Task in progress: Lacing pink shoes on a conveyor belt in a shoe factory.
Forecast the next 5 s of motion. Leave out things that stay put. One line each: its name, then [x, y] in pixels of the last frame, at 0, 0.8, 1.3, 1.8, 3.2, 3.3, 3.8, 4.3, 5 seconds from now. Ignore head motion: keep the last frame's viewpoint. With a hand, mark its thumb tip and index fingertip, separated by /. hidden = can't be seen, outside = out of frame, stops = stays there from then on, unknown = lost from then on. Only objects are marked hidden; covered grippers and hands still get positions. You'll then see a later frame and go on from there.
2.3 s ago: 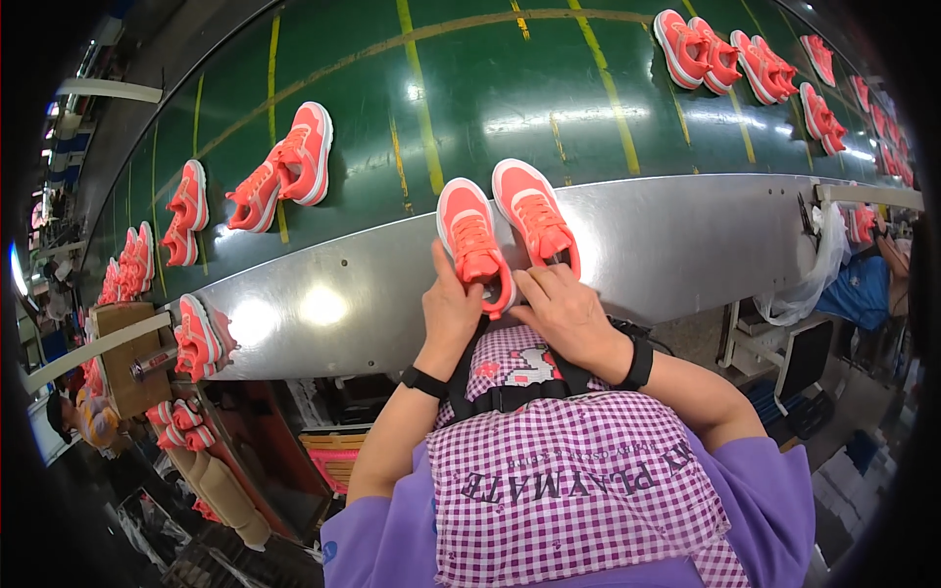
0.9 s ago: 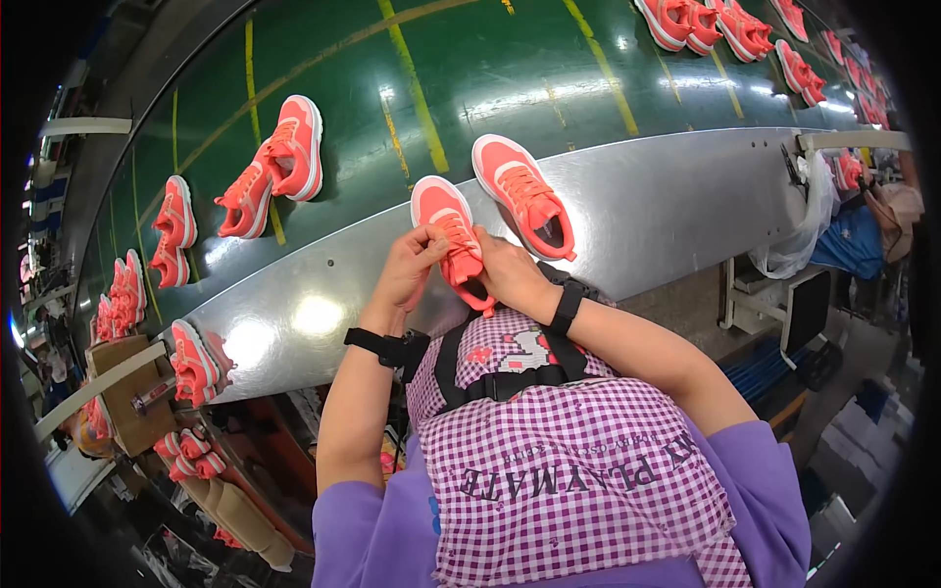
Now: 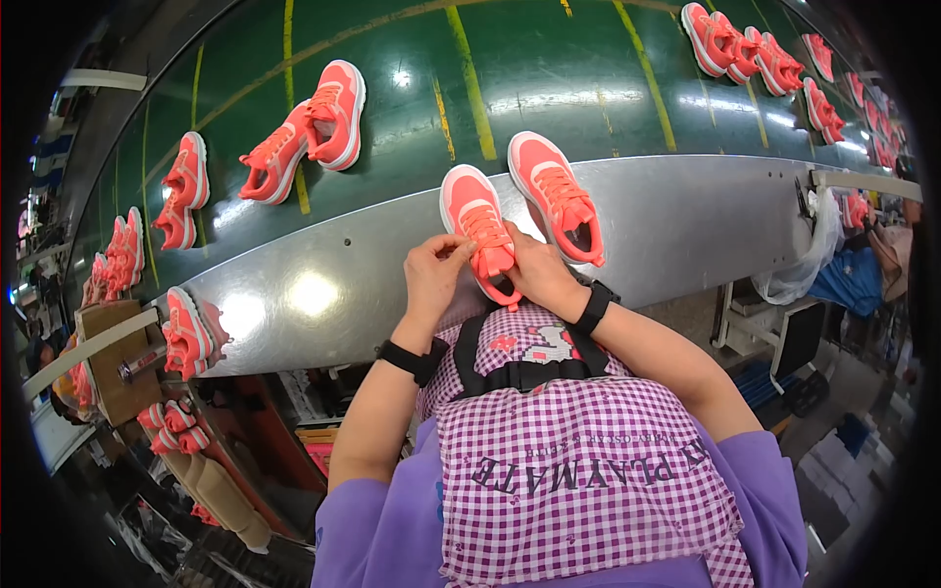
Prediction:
pink sneaker with white sole: [479, 231] [477, 237] [468, 234] [463, 241] [503, 216] [503, 212] [549, 13] [574, 16] [574, 16]
pink sneaker with white sole: [556, 197] [556, 197] [556, 197] [556, 197] [551, 183] [550, 180] [597, 3] [634, 16] [634, 16]
pink sneaker with white sole: [276, 157] [276, 157] [276, 157] [276, 157] [276, 157] [276, 157] [297, 135] [321, 140] [400, 243]
pink sneaker with white sole: [335, 115] [335, 115] [335, 115] [335, 115] [335, 115] [335, 115] [335, 115] [354, 117] [469, 243]
left hand: [467, 244]/[465, 241] [436, 203]/[438, 200] [475, 237]/[473, 225] [474, 238]/[461, 242] [414, 220]/[398, 197] [388, 215]/[371, 192] [304, 195]/[311, 177] [399, 174]/[377, 155] [473, 284]/[467, 260]
right hand: [507, 261]/[506, 226] [503, 267]/[503, 228] [500, 264]/[499, 227] [492, 267]/[491, 232] [540, 285]/[539, 247] [540, 283]/[540, 247] [568, 64]/[571, 36] [520, 250]/[514, 229] [493, 253]/[501, 202]

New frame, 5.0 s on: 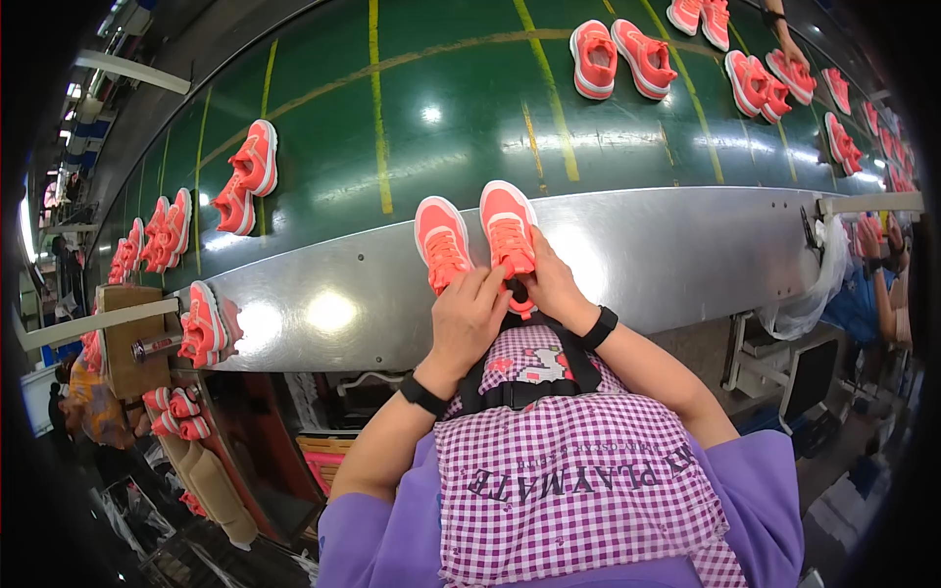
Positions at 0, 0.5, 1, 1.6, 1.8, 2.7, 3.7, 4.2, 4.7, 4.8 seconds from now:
left hand: [505, 293]/[502, 269] [512, 281]/[521, 264] [518, 255]/[511, 249] [492, 230]/[489, 225] [490, 259]/[488, 246] [497, 258]/[488, 263] [429, 263]/[426, 250] [454, 286]/[437, 261] [456, 282]/[459, 269] [460, 282]/[464, 273]
right hand: [522, 271]/[533, 225] [521, 273]/[531, 229] [514, 278]/[529, 229] [516, 276]/[529, 230] [518, 277]/[531, 231] [518, 277]/[531, 232] [529, 287]/[540, 242] [494, 333]/[489, 298] [467, 320]/[470, 282] [467, 319]/[468, 283]

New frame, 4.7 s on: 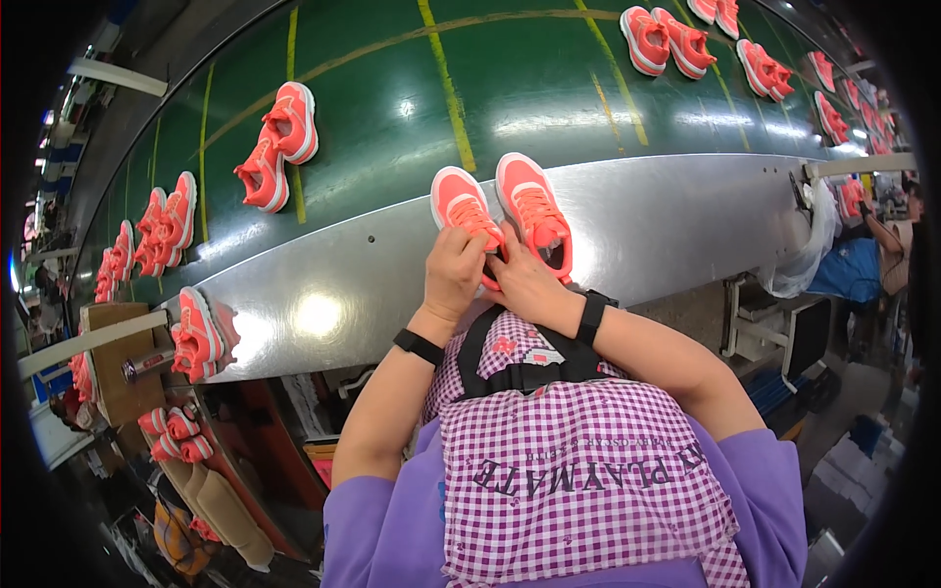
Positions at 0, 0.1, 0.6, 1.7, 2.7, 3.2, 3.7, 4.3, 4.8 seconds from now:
pink sneaker with white sole: [466, 222] [465, 221] [468, 227] [523, 38] stops
pink sneaker with white sole: [535, 215] [535, 215] [529, 214] [587, 39] stops
pink sneaker with white sole: [263, 175] [263, 175] [263, 175] [263, 175] [263, 175] [263, 175] [263, 175] [262, 165] [279, 129]
left hand: [481, 253]/[485, 239] [486, 253]/[490, 243] [478, 269]/[454, 229] unknown
right hand: [491, 294]/[492, 254] [489, 294]/[488, 256] [520, 302]/[514, 260] [530, 235]/[525, 215] [518, 262]/[511, 233] [513, 262]/[502, 232] [476, 256]/[466, 236] [303, 207]/[296, 173] [321, 156]/[324, 135]

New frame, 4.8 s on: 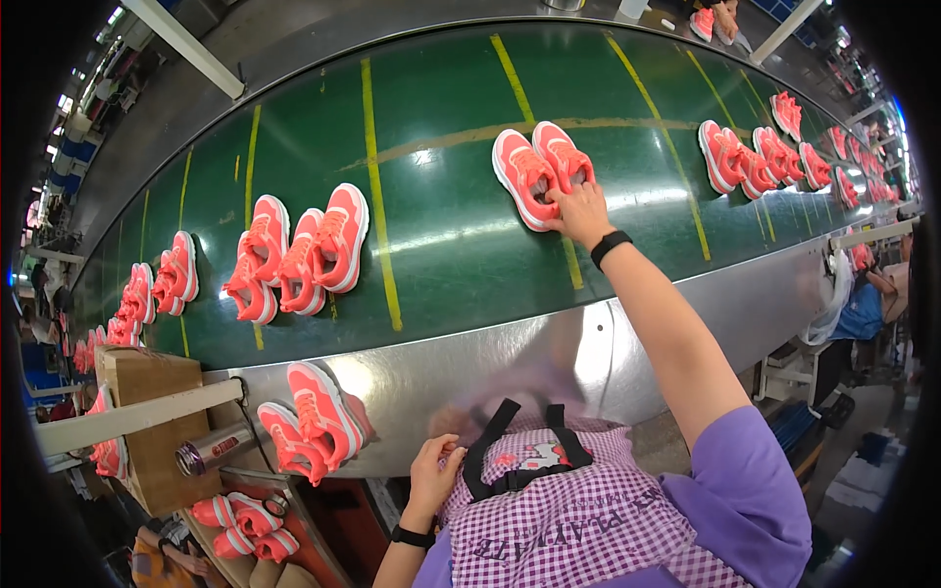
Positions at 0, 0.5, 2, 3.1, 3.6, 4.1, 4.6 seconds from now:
pink sneaker with white sole: [526, 179] [547, 331] [517, 353] [498, 361] [491, 350] [486, 350] [504, 355]
pink sneaker with white sole: [566, 165] [591, 319] [575, 340] [559, 331] [558, 336] stops
left hand: [463, 452]/[453, 439] [504, 417]/[496, 395] [586, 355]/[569, 357] [505, 390]/[488, 368] [504, 381]/[509, 373] [498, 382]/[489, 361] [515, 382]/[480, 351]
right hand: [546, 221]/[553, 200] [556, 385]/[569, 362] [560, 391]/[554, 377] [556, 379]/[559, 364] [499, 402]/[500, 373] [496, 399]/[499, 375] [539, 409]/[535, 378]

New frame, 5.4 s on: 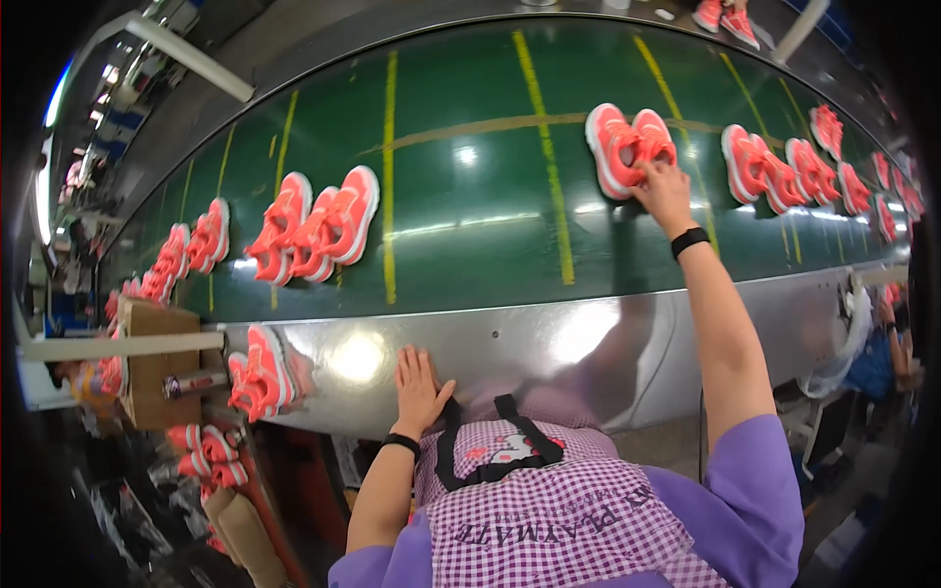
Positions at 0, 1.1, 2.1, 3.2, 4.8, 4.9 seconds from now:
pink sneaker with white sole: [315, 235] [322, 227] [388, 354] stops
pink sneaker with white sole: [350, 215] [352, 222] [434, 351] [443, 349] [457, 359] [459, 361]
left hand: [450, 383]/[419, 351] [336, 259]/[346, 231] [434, 394]/[429, 376] [457, 362]/[450, 356] [452, 379]/[448, 368] [454, 380]/[450, 370]
right hand: [633, 190]/[636, 165] [534, 400]/[555, 364] [464, 370]/[474, 328] [464, 371]/[471, 330] [476, 381]/[489, 341] [478, 383]/[492, 343]

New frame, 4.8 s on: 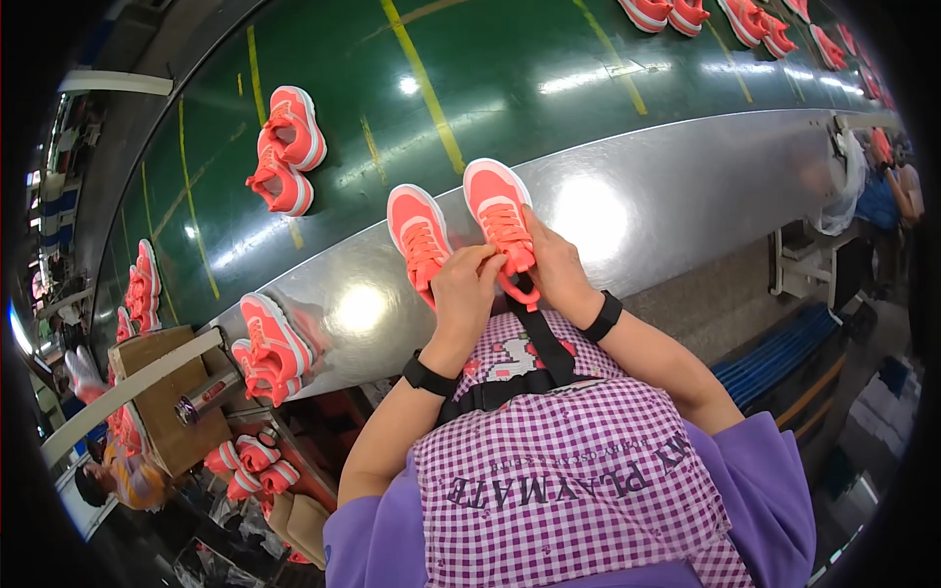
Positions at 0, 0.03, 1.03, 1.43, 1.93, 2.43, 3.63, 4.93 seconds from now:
pink sneaker with white sole: [503, 228] [505, 230] [505, 242] [503, 244] [505, 247] stops
left hand: [498, 257]/[489, 247] [501, 258]/[492, 249] [492, 260]/[489, 249] [497, 258]/[488, 260] [494, 257]/[491, 265] [496, 257]/[496, 238] [515, 221]/[501, 225] [492, 219]/[483, 218]
right hand: [521, 257]/[526, 207] [524, 258]/[529, 209] [529, 268]/[528, 220] [529, 271]/[526, 222] [527, 275]/[526, 226] [529, 273]/[527, 225] [529, 278]/[529, 229] [530, 281]/[529, 231]

